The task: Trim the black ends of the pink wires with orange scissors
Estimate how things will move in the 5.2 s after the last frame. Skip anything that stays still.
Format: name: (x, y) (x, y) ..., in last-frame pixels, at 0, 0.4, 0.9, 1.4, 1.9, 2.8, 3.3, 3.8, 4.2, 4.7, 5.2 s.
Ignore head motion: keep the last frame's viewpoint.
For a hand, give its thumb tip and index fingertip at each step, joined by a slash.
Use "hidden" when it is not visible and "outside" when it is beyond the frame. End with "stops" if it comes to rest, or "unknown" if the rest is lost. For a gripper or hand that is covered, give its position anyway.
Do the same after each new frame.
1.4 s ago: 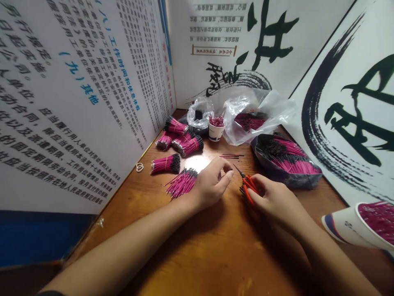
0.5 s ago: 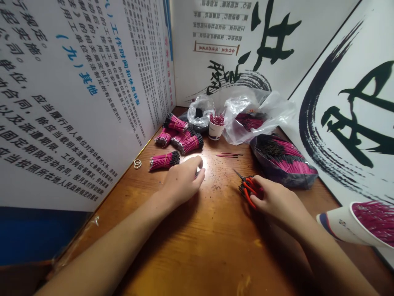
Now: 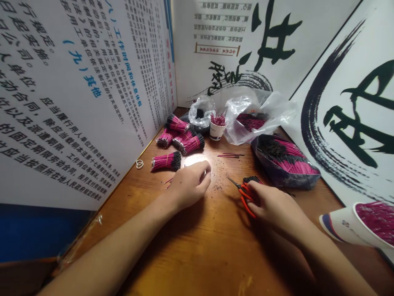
orange scissors: (243, 193) (241, 195) (248, 195) (242, 192) (236, 186) (234, 190) (233, 190) (233, 189) stops
pink wire with black end: hidden hidden (237, 202) (219, 180) (210, 172) stops
left hand: (208, 175)/(207, 178) (209, 176)/(209, 181) (237, 211)/(239, 208) (221, 187)/(225, 182) (215, 173)/(215, 172) (217, 172)/(213, 175) (217, 173)/(213, 175) (216, 173)/(213, 176) stops
right hand: (248, 200)/(253, 201) (246, 202)/(251, 202) (233, 210)/(242, 205) (229, 196)/(235, 197) (235, 193)/(235, 187) (233, 196)/(232, 191) (232, 196)/(231, 192) (234, 195)/(233, 192) (235, 195)/(233, 189) stops

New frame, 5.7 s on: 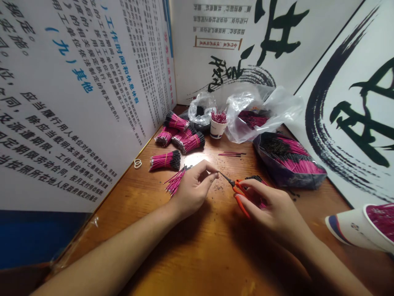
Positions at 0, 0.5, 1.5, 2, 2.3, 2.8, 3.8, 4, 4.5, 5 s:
orange scissors: (238, 190) (238, 190) (237, 190) (238, 191) (238, 190) (238, 190) (238, 190) (246, 184) (256, 185) (255, 184)
left hand: (218, 174)/(218, 177) (218, 173)/(218, 176) (217, 173)/(219, 175) (217, 173)/(220, 176) (218, 174)/(220, 177) (218, 173)/(220, 176) (218, 173)/(221, 176) (214, 168)/(214, 174) (194, 167)/(191, 171) (190, 171)/(188, 175)
right hand: (239, 196)/(236, 190) (238, 196)/(237, 192) (237, 197)/(237, 193) (237, 197)/(237, 194) (239, 197)/(237, 191) (239, 197)/(238, 192) (239, 197)/(238, 193) (245, 189)/(246, 187) (258, 189)/(262, 189) (259, 190)/(263, 190)

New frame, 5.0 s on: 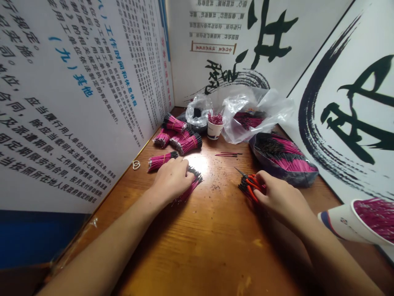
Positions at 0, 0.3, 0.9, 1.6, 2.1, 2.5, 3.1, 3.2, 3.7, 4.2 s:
orange scissors: (251, 183) (247, 185) (242, 189) (250, 176) (237, 195) (237, 190) (233, 191) stops
pink wire with black end: hidden hidden hidden hidden (226, 203) (214, 181) (207, 171) stops
left hand: (188, 171)/(186, 175) (188, 170)/(188, 172) (200, 174)/(200, 178) (205, 177)/(206, 183) (229, 193)/(230, 196) (221, 179)/(220, 182) (215, 173)/(211, 173) stops
right hand: (255, 189)/(259, 189) (250, 191)/(255, 190) (246, 196)/(251, 196) (251, 184)/(253, 180) (230, 201)/(230, 198) (232, 195)/(232, 192) (230, 196)/(231, 196) (230, 197)/(231, 196) (230, 198)/(231, 199) (229, 198)/(234, 206)

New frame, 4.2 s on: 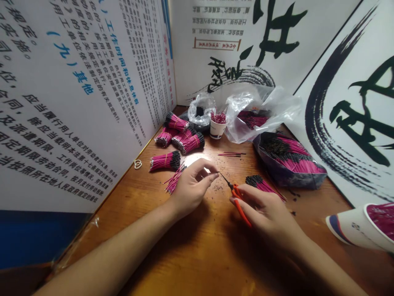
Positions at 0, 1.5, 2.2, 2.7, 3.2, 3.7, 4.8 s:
right hand: (233, 200)/(238, 208) (236, 199)/(236, 203) (237, 198)/(236, 201) (236, 199)/(236, 200) (237, 199)/(236, 199) (238, 198)/(237, 199) (238, 199)/(237, 202)

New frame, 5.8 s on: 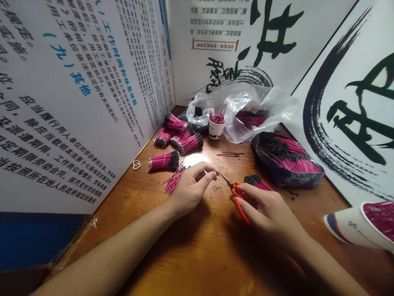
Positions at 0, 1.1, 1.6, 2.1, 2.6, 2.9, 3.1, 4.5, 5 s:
orange scissors: (236, 193) (237, 190) (252, 185) (248, 191) (246, 191) (251, 183) (253, 197) (235, 198) (235, 197)
pink wire with black end: hidden hidden hidden hidden hidden hidden (238, 197) (212, 175) (212, 174)
left hand: (217, 173)/(218, 176) (213, 170)/(213, 173) (191, 170)/(189, 175) (190, 172)/(184, 174) (189, 171)/(190, 172) (200, 168)/(201, 169) (227, 186)/(226, 188) (219, 177)/(216, 179) (218, 176)/(216, 178)
right hand: (234, 198)/(236, 205) (236, 197)/(239, 201) (254, 190)/(259, 192) (252, 197)/(256, 198) (251, 197)/(256, 198) (247, 193)/(253, 194) (234, 201)/(244, 201) (231, 201)/(242, 211) (229, 201)/(242, 210)

